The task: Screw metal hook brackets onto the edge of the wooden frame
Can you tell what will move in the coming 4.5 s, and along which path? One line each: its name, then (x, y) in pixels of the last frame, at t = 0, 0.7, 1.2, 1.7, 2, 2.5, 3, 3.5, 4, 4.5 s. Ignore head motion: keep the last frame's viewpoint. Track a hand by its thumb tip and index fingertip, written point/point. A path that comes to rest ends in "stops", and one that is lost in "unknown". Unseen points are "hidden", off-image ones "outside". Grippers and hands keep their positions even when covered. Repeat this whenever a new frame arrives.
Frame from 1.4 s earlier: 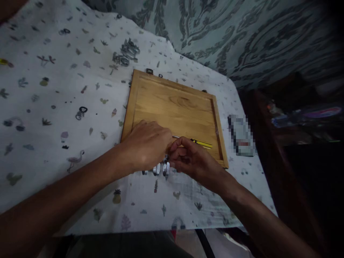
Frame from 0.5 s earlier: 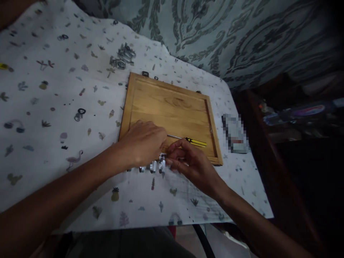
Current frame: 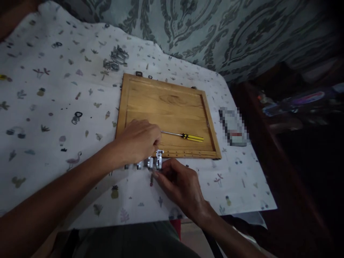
left hand: (148, 145)/(150, 151) (148, 145)/(150, 154) (149, 144)/(149, 152) (149, 145)/(148, 153) (151, 142)/(150, 150) (148, 197)/(152, 180) (144, 178)/(148, 159) (141, 181)/(145, 173) (139, 178)/(143, 169) (135, 181)/(149, 167)
right hand: (154, 171)/(160, 173) (159, 170)/(162, 172) (168, 167)/(159, 152) (169, 167)/(156, 154) (169, 164)/(156, 156) (169, 162)/(157, 154) (167, 161)/(155, 153) stops

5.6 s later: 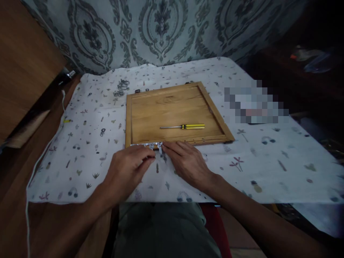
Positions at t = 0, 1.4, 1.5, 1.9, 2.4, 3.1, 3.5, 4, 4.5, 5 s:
left hand: (151, 156)/(155, 160) (159, 144)/(160, 138) (160, 144)/(161, 138) (160, 146)/(161, 138) (163, 146)/(160, 135) (161, 144)/(159, 136) (160, 145)/(157, 136) (165, 140)/(158, 136) (161, 154)/(156, 147) (160, 154)/(155, 149)
right hand: (174, 152)/(160, 148) (168, 154)/(161, 149) stops

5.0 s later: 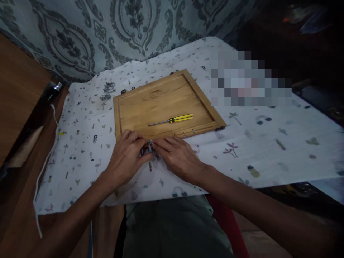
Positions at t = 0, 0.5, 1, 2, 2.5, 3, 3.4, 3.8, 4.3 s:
left hand: (152, 153)/(146, 148) (153, 154)/(147, 148) (152, 153)/(147, 148) (152, 152)/(151, 147) (151, 151)/(151, 148) (150, 150)/(150, 149) (138, 148)/(139, 146) (134, 155)/(133, 150) (141, 159)/(135, 145)
right hand: (159, 151)/(151, 146) (163, 146)/(153, 142) (163, 149)/(150, 145) (162, 149)/(152, 145) (162, 149)/(151, 145) (163, 150)/(151, 145) (167, 148)/(152, 146) stops

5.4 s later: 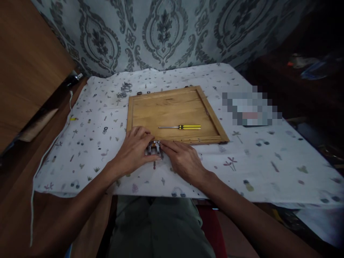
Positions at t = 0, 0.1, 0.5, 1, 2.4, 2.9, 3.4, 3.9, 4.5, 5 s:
yellow and black screwdriver: (181, 127) (181, 127) (181, 127) (181, 127) (180, 122) (172, 129) (171, 130) (166, 129) (147, 125) (151, 125)
right hand: (168, 150)/(158, 147) (169, 150)/(158, 147) (169, 150)/(158, 146) (171, 150)/(158, 146) (194, 106)/(193, 114) (179, 122)/(177, 125) (175, 123)/(174, 124) (166, 125)/(169, 121) (133, 126)/(154, 122) (143, 125)/(157, 118)

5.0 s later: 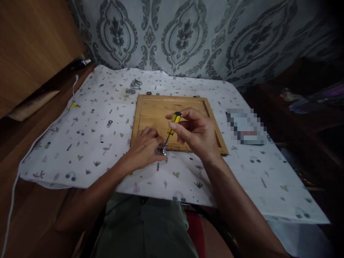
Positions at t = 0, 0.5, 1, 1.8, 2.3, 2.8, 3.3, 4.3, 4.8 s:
yellow and black screwdriver: (173, 128) (174, 129) (175, 129) (180, 127) (179, 127) (180, 127) (180, 127) (177, 129) (177, 129)
right hand: (165, 126)/(175, 122) (173, 122)/(175, 116) (175, 122)/(173, 115) (181, 117)/(189, 117) (178, 118)/(184, 115) (178, 117)/(180, 116) (179, 117)/(182, 116) (182, 120)/(174, 116) (177, 123)/(174, 117)

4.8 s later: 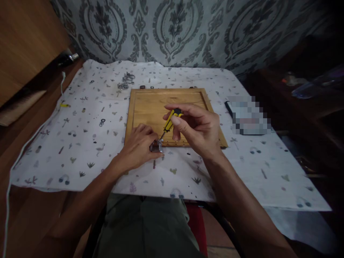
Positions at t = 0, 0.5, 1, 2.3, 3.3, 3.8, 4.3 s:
yellow and black screwdriver: (169, 125) (167, 125) (174, 122) (170, 126) (178, 122) (182, 122) (181, 123)
right hand: (167, 119)/(165, 112) (164, 122)/(161, 112) (171, 115)/(175, 112) (162, 123)/(169, 117) (171, 117)/(174, 122) (174, 117)/(177, 111) (173, 117)/(177, 112)

